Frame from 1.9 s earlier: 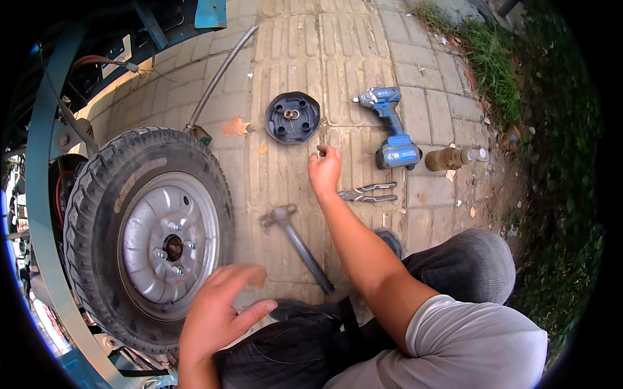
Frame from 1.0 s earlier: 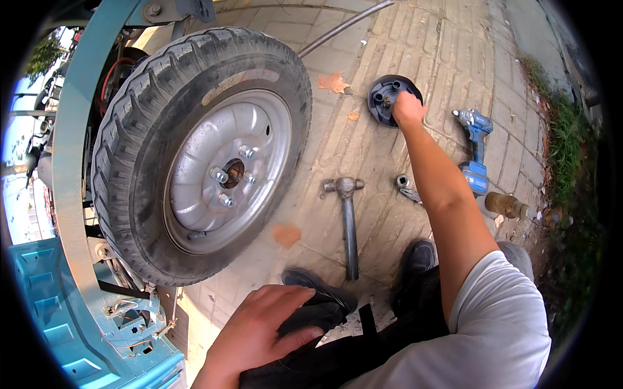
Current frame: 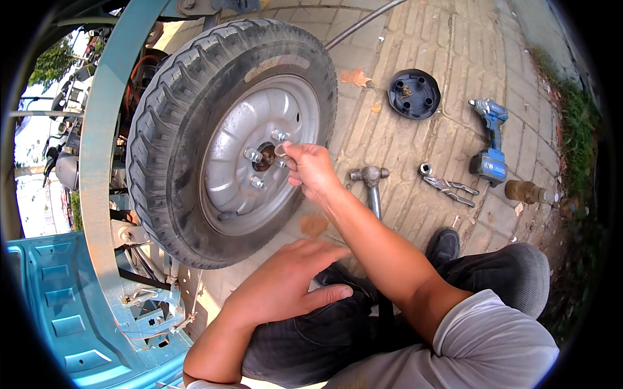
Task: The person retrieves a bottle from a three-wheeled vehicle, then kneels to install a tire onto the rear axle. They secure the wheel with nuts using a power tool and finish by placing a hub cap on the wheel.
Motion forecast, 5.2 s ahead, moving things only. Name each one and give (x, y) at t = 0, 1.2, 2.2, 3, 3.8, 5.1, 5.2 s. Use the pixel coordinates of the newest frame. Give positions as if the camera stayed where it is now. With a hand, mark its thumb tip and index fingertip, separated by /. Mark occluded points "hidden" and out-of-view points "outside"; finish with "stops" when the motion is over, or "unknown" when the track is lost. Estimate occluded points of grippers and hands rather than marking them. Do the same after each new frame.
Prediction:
brass-colored castle nut: (406, 91) (406, 91) hidden (263, 170) (271, 157) (261, 154) (261, 154)
left hand: (349, 294)/(351, 250) (352, 293)/(356, 247) (364, 290)/(370, 244) (380, 294)/(381, 252) (404, 291)/(419, 257) (402, 267)/(412, 229) (401, 267)/(411, 228)
right hand: (288, 140)/(290, 157) (269, 161)/(281, 156) (409, 93)/(411, 88) (266, 177)/(272, 160) (266, 165)/(276, 153) (255, 163)/(261, 157) (256, 159)/(262, 157)

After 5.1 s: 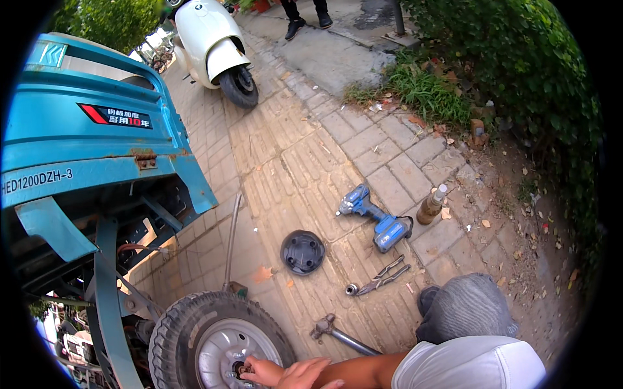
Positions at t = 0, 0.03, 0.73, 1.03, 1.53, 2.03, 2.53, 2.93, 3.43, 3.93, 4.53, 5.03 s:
right hand: (243, 377)/(244, 371) (241, 375)/(245, 370) (251, 377)/(246, 368) (251, 377)/(246, 367) (248, 374)/(252, 365) (249, 376)/(250, 366) (241, 372)/(253, 374) (241, 375)/(247, 368) (241, 370)/(253, 378) (245, 363)/(255, 373) (251, 375)/(249, 364) (248, 365)/(261, 372)

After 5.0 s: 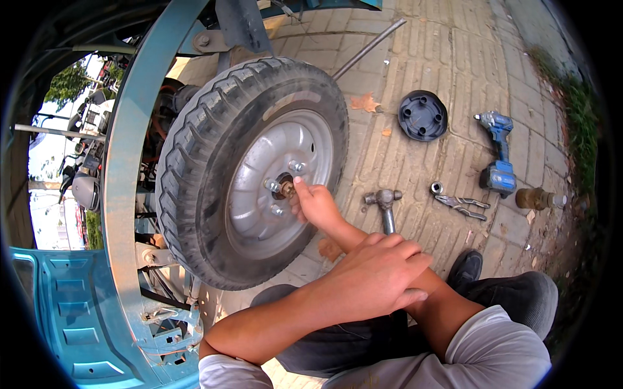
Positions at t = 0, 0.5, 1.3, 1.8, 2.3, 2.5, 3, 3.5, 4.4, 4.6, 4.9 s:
blue cordless impact wrench: (499, 148) (499, 148) (499, 148) (495, 150) (456, 152) (424, 170) (374, 199) (364, 214) (333, 223) (332, 221) (327, 222)
silver metal socket: (436, 188) (436, 188) (438, 176) (413, 164) (413, 147) (380, 137) (310, 148) (316, 200) (288, 189) (285, 188) (283, 190)
left hand: (420, 297)/(423, 260) (419, 296)/(425, 258) (445, 218)/(434, 185) (420, 165)/(417, 165) (409, 133)/(404, 139) (369, 116)/(376, 125) (281, 131)/(318, 135) (305, 182)/(323, 190) (313, 193)/(315, 193) (310, 193)/(314, 195) (295, 215)/(276, 196)
right hand: (292, 184)/(296, 200) (288, 193)/(301, 185) (435, 174)/(436, 174) (495, 149)/(508, 148) (448, 160)/(456, 148) (417, 180)/(421, 157) (364, 222)/(363, 200) (364, 224)/(358, 204) (320, 236)/(319, 221) stops

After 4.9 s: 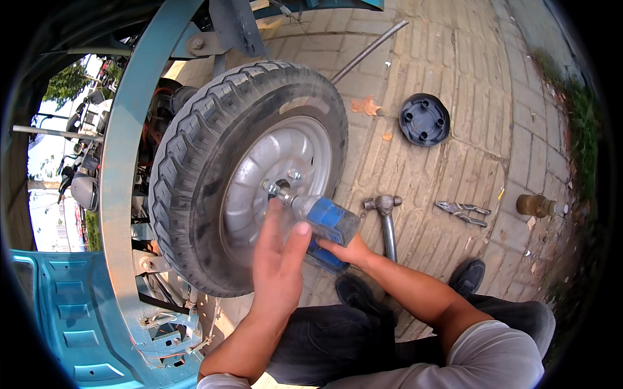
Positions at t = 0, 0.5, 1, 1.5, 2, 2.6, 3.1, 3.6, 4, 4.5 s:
blue cordless impact wrench: (328, 228) (330, 227) (329, 228) (330, 224) (355, 223) (370, 220) (489, 190) (471, 196) stops
silver metal socket: (284, 194) (285, 197) (283, 199) (285, 196) (312, 189) (315, 193) (451, 162) stops
left hand: (296, 228)/(276, 206) (190, 260)/(156, 232) (187, 258)/(154, 229) (188, 246)/(151, 220) (197, 275)/(170, 248) (189, 299)/(153, 263) (153, 242)/(126, 208) (166, 222)/(140, 192) (173, 222)/(145, 190) (185, 212)/(150, 182)
right hand: (321, 240)/(320, 223) (317, 243)/(316, 227) (316, 245)/(314, 228) (325, 243)/(324, 231) (343, 236)/(342, 228) (360, 231)/(356, 222) (482, 171)/(483, 173) (422, 129)/(418, 128) (419, 118)/(417, 112) (289, 185)/(283, 178)

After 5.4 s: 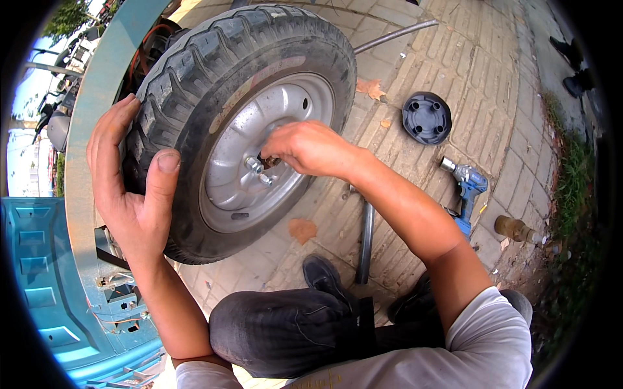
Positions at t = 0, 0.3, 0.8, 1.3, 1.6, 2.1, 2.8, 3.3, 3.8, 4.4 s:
black round hub cap: (426, 118) (426, 118) (426, 118) (426, 118) (426, 118) (426, 118) (426, 118) (426, 118) (431, 126) (373, 145)
small metal cotter pin: (263, 159) (266, 161) (271, 165) (275, 168) (275, 167) (278, 166) hidden hidden hidden hidden
left hand: (165, 148)/(133, 103) (165, 146)/(132, 100) (165, 147)/(131, 100) (164, 142)/(131, 96) (163, 140)/(129, 95) (171, 137)/(137, 91) (185, 153)/(137, 106) (164, 154)/(130, 105) (248, 263)/(244, 209) (329, 208)/(327, 201)
right hand: (282, 156)/(268, 154) (281, 156)/(266, 152) (289, 163)/(283, 158) (279, 173)/(281, 167) (277, 171)/(280, 171) (280, 173)/(286, 181) (284, 175)/(289, 167) (270, 170)/(281, 163) (445, 125)/(451, 127) (403, 139)/(405, 135)

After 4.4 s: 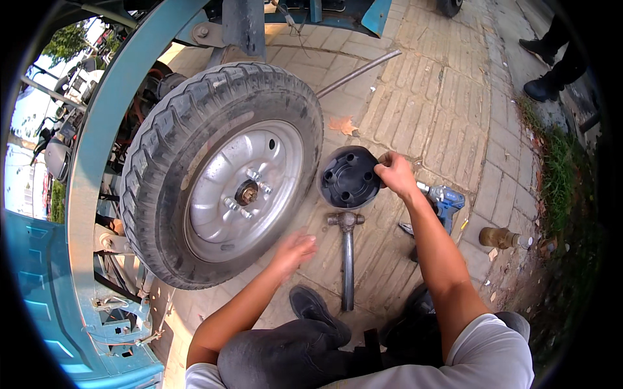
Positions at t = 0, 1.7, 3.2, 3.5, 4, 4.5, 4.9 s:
black round hub cap: (350, 177) (256, 200) (251, 193) stops
left hand: (310, 238)/(310, 232) (254, 227)/(268, 220) (250, 243)/(284, 234) (249, 237)/(281, 232) (256, 234)/(287, 231) (251, 244)/(282, 239) (267, 241)/(295, 240)
right hand: (379, 168)/(381, 164) (270, 216)/(285, 162) (309, 198)/(333, 166) (288, 180)/(313, 150) (304, 144)/(326, 130) (310, 169)/(320, 161) (314, 132)/(337, 119)

